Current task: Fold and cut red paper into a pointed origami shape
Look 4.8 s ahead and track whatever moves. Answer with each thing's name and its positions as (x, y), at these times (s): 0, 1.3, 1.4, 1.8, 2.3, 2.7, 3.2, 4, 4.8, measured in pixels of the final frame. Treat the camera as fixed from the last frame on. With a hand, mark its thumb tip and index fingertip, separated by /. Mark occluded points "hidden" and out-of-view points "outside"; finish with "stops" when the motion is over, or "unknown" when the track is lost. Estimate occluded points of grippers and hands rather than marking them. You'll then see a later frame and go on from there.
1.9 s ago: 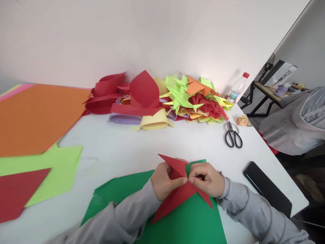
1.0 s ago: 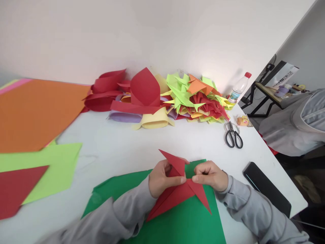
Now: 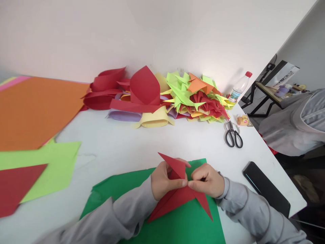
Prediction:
right hand: (185, 187)/(207, 185) (186, 182)/(194, 188) (187, 180)/(193, 186) (188, 180)/(194, 186) (187, 182)/(195, 187) (188, 182)/(193, 188) (188, 184)/(195, 190) (185, 184)/(207, 183) (192, 168)/(200, 181)

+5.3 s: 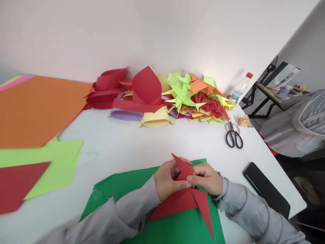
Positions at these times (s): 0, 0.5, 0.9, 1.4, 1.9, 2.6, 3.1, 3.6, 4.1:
red folded paper origami with pointed tips: (184, 195) (184, 198) (183, 198) (190, 161) (180, 165) (177, 161) (179, 164) (180, 166) (177, 164)
left hand: (193, 185)/(189, 166) (192, 193)/(193, 168) (191, 192)/(191, 167) (165, 150)/(186, 151) (189, 172)/(184, 172) (187, 165)/(184, 166) (190, 170)/(185, 174) stops
right hand: (186, 179)/(193, 187) (186, 176)/(196, 188) (185, 179)/(198, 185) (201, 152)/(199, 159) (189, 169)/(191, 179) (194, 162)/(193, 166) (189, 169)/(188, 176) (188, 171)/(190, 180) (191, 167)/(202, 178)

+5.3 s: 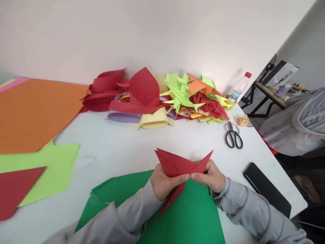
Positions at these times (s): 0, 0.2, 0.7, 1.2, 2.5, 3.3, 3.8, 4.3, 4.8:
left hand: (189, 174)/(187, 162) (189, 172)/(187, 163) (188, 175)/(187, 164) (188, 173)/(186, 167) (189, 172)/(187, 166) (191, 176)/(188, 168) (189, 175)/(186, 172) (187, 170)/(183, 166) (189, 170)/(188, 163)
right hand: (191, 176)/(198, 183) (190, 172)/(199, 182) (190, 172)/(200, 182) (188, 173)/(193, 182) (182, 181)/(193, 189) (185, 183)/(198, 189) (182, 184)/(193, 191) (183, 180)/(195, 188) (201, 155)/(199, 157)

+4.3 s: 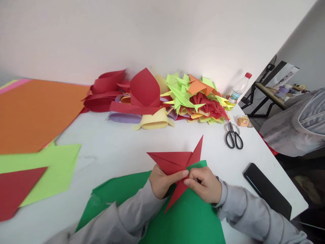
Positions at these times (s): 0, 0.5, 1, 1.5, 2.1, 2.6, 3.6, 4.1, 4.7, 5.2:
left hand: (187, 171)/(183, 167) (189, 171)/(189, 164) (171, 150)/(161, 135) (179, 167)/(188, 166) (178, 174)/(185, 176) (176, 177)/(181, 182) (176, 179)/(183, 182) (174, 177)/(178, 179) (176, 175)/(180, 160) (176, 171)/(180, 170)
right hand: (184, 181)/(195, 188) (201, 156)/(199, 157) (195, 165)/(200, 174) (190, 173)/(187, 172) (202, 170)/(193, 172) (199, 173)/(189, 173) (191, 185)/(188, 185) (189, 187)/(184, 181) (189, 178)/(185, 175) (185, 184)/(185, 176)

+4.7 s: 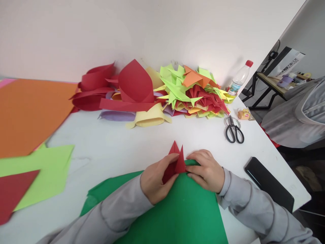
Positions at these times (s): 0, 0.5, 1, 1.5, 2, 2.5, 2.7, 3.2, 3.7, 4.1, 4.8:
red folded paper origami with pointed tips: (175, 165) (179, 160) (180, 160) (181, 161) (181, 161) (177, 162) stops
left hand: (175, 172)/(178, 157) (174, 168)/(179, 167) (173, 167)/(180, 163) (172, 170)/(181, 166) (167, 172)/(181, 168) (176, 187)/(180, 164) stops
right hand: (188, 175)/(184, 171) (185, 181)/(185, 173) (186, 179)/(183, 174) (183, 189)/(182, 174) (182, 190)/(184, 176) (179, 198)/(181, 176) (176, 198)/(178, 174) (180, 188)/(184, 169) (180, 185)/(185, 164) (179, 187)/(184, 167) (180, 194)/(183, 174)

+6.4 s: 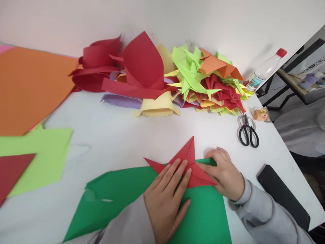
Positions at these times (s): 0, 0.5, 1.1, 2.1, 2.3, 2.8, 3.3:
left hand: (187, 194)/(193, 170) (187, 194)/(188, 172) (183, 191)/(186, 172) (186, 187)/(189, 167) (185, 187)/(187, 168) (188, 193)/(191, 176) (183, 199)/(191, 184)
right hand: (207, 171)/(196, 164) (205, 166)/(193, 166) (206, 166)/(194, 166) (198, 170)/(188, 165) (199, 170)/(192, 164) (201, 168)/(195, 165) (202, 168)/(194, 164)

